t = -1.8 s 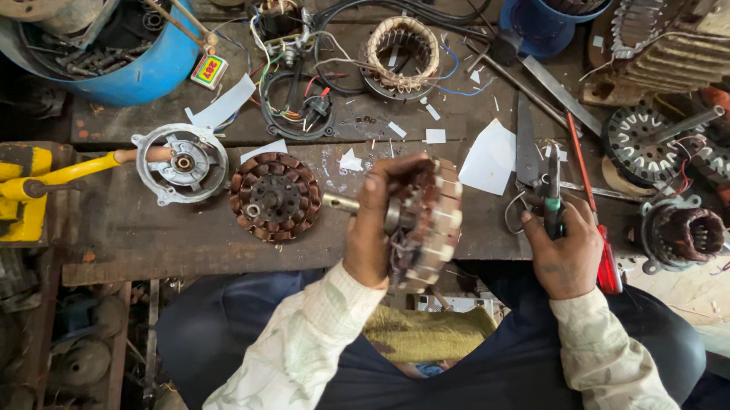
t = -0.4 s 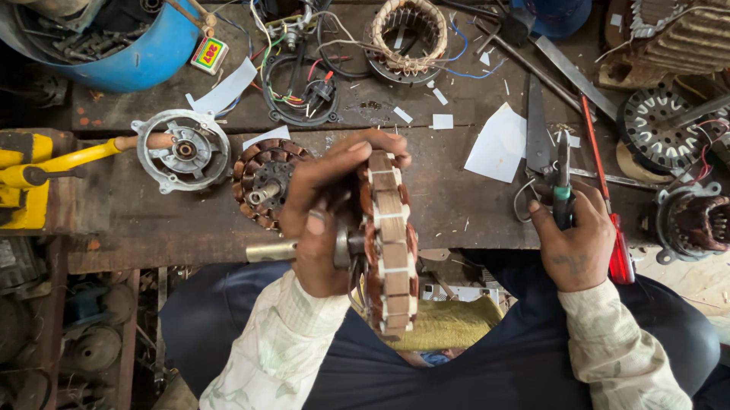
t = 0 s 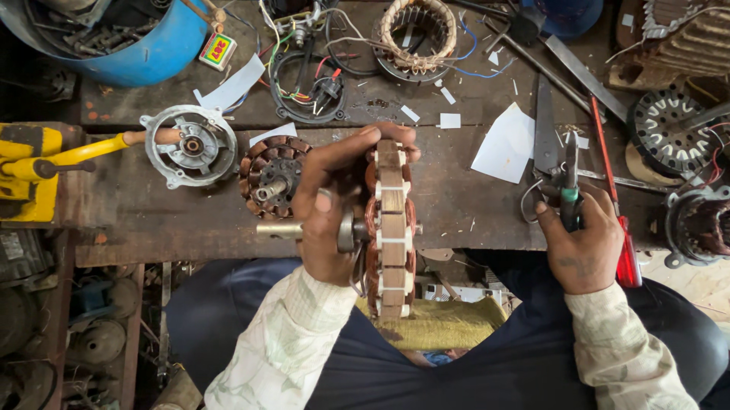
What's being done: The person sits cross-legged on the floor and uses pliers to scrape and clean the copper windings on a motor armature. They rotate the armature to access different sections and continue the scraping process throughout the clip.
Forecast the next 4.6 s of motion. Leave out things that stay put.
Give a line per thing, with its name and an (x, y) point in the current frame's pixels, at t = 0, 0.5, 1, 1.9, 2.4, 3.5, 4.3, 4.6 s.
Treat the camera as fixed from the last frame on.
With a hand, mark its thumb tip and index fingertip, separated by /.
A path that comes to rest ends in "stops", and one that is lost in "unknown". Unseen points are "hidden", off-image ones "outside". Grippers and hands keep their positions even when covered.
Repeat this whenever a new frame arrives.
copper-wound motor armature with steel shaft: (390, 230) (394, 222) (398, 223) (418, 189) (425, 188) (420, 187) stops
green-handled cutting pliers: (569, 190) (568, 190) (568, 191) (556, 201) (548, 204) (516, 232) (498, 235) (493, 237)
left hand: (324, 194)/(371, 147) (333, 179)/(382, 145) (338, 181)/(386, 150) (423, 168)/(389, 134) (454, 186)/(412, 143) (439, 169)/(416, 158) (435, 167)/(424, 140) (436, 168)/(426, 141)
right hand: (540, 207)/(554, 197) (537, 207)/(551, 194) (538, 208)/(551, 192) (537, 224)/(549, 198) (533, 230)/(546, 197) (520, 264)/(514, 225) (505, 260)/(497, 227) (497, 270)/(494, 232)

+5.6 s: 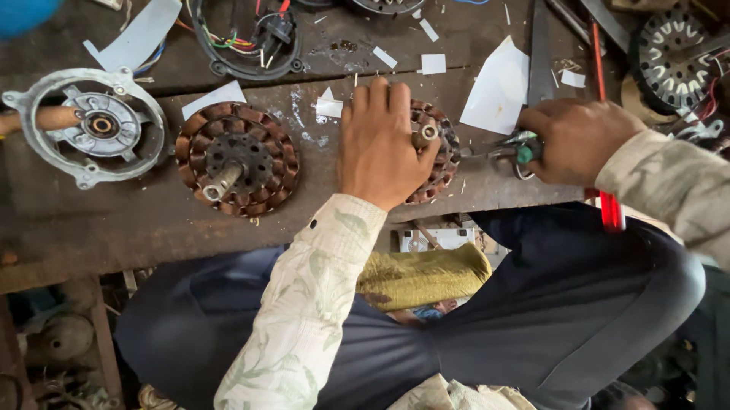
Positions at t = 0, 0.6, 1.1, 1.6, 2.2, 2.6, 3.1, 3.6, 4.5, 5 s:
copper-wound motor armature with steel shaft: (411, 150) (404, 149) (407, 154) (407, 154) (401, 150) (403, 154) (416, 158) (406, 152) (400, 154) (396, 154)
green-handled cutting pliers: (519, 149) (515, 169) (508, 171) (514, 155) (504, 171) (485, 211) (520, 149) (524, 141) (480, 149) (457, 147)
left hand: (433, 139)/(401, 99) (415, 124)/(400, 107) (426, 133)/(402, 110) (425, 135)/(402, 113) (422, 131)/(399, 108) (415, 125)/(403, 112) (451, 150)/(371, 69) (427, 182)/(430, 155) (412, 162)/(435, 105) (409, 164)/(433, 102)
right hand: (520, 154)/(516, 118) (557, 202)/(528, 163) (535, 188)/(526, 162) (510, 167)/(529, 138) (540, 199)/(520, 169) (501, 246)/(487, 234) (504, 178)/(509, 157) (511, 164)/(512, 149) (501, 153)/(503, 123) (475, 155)/(484, 113)

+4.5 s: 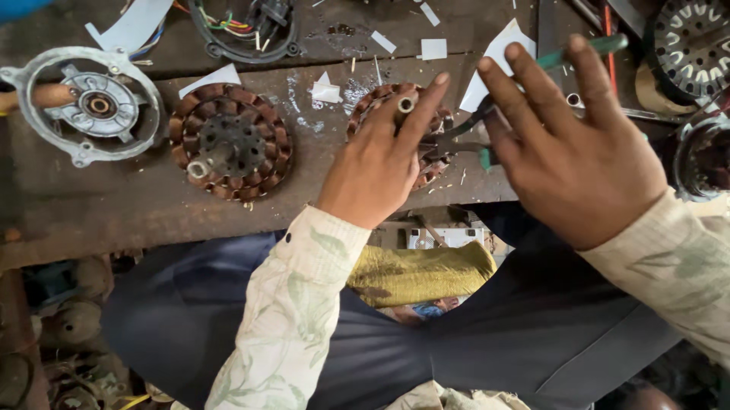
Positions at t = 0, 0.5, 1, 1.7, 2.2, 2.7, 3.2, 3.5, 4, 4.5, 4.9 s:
copper-wound motor armature with steel shaft: (400, 137) (397, 136) (402, 137) (413, 136) (412, 139) (409, 136) (420, 129) (408, 130) (416, 123) (430, 118) (410, 126)
green-handled cutting pliers: (486, 132) (460, 129) (473, 123) (516, 223) (524, 128) (493, 156) (535, 158) (529, 166) (522, 171) stops
left hand: (414, 146)/(438, 82) (411, 148)/(436, 78) (416, 138)/(428, 76) (419, 153)/(430, 65) (430, 139)/(433, 68) (438, 139)/(435, 59) (431, 147)/(427, 56) (426, 141)/(417, 138) (438, 127)/(421, 124) (432, 103)/(425, 67) (435, 139)/(435, 116)
right hand: (509, 137)/(513, 103) (480, 138)/(491, 90) (505, 122)/(496, 85) (539, 219)/(537, 203) (545, 137)/(545, 110) (525, 170)/(513, 152) (538, 185)/(529, 158) (534, 190)/(530, 162) (529, 195)/(527, 170) (529, 195)/(530, 170) (525, 193)/(526, 165)

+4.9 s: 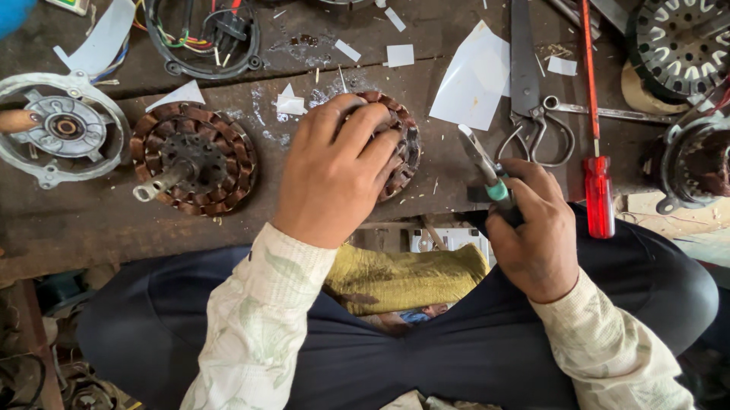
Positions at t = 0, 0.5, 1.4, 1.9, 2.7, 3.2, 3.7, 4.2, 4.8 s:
green-handled cutting pliers: (494, 188) (491, 177) (478, 184) (482, 185) (481, 186) (480, 187) (471, 198) (459, 211) (445, 226)
left hand: (393, 160)/(390, 136) (384, 157)/(370, 149) (364, 119)/(357, 118) (392, 144)/(387, 105) (376, 189)/(350, 90) (375, 186)/(361, 100) (383, 128)/(373, 86) (402, 137)/(385, 98) (407, 161)/(402, 113)
right hand: (498, 213)/(498, 183) (501, 213)/(492, 171) (497, 219)/(478, 178) (501, 215)/(485, 177) (502, 217)/(483, 181) (502, 219)/(483, 181) (499, 227)/(482, 190) (452, 255)/(471, 224) (458, 270)/(454, 232)

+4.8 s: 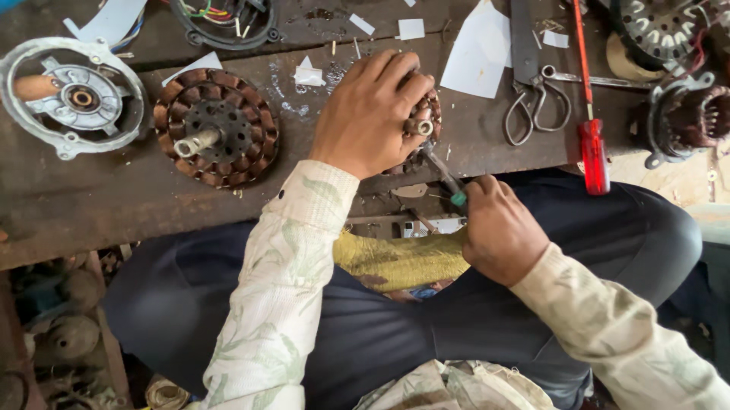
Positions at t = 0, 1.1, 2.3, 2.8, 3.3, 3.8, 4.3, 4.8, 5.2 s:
green-handled cutting pliers: (457, 192) (464, 205) (454, 198) (479, 209) (454, 194) (458, 196) (457, 199) (455, 199) (448, 196)
left hand: (424, 129)/(423, 82) (428, 130)/(425, 95) (425, 132)/(420, 102) (421, 134)/(430, 100) (418, 127)/(429, 99) (419, 132)/(434, 102) (420, 124)/(440, 110) (422, 133)/(429, 112) (421, 132)/(427, 113)
right hand: (473, 232)/(467, 197) (471, 232)/(474, 204) (453, 218)/(447, 209) (474, 239)/(477, 211) (454, 231)/(461, 195) (445, 200)/(471, 186) (437, 203)/(449, 200) (467, 227)/(459, 203) (443, 212)/(439, 205)

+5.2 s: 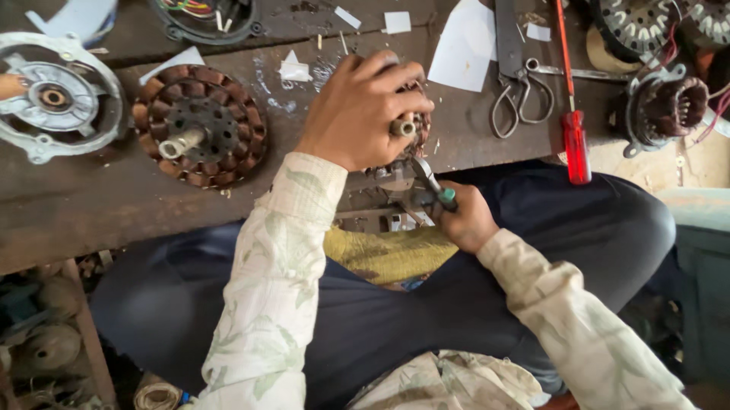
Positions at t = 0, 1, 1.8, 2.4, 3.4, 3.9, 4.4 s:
copper-wound motor armature with steel shaft: (381, 123) (383, 127) (398, 133) (396, 130) (393, 127) stops
green-handled cutting pliers: (440, 195) (456, 186) (459, 196) (474, 202) (454, 197) (480, 183) (466, 186)
left hand: (415, 131)/(420, 112) (411, 131)/(418, 80) (425, 137)/(438, 97) (419, 133)/(432, 88) (423, 126)/(432, 94) (415, 115)/(412, 68) (415, 123)/(410, 68)
right hand: (436, 210)/(432, 204) (464, 225)/(464, 184) (437, 206)/(446, 197) (480, 232)/(478, 202) (446, 216)/(439, 209) (482, 216)/(486, 183) (472, 221)/(471, 181)

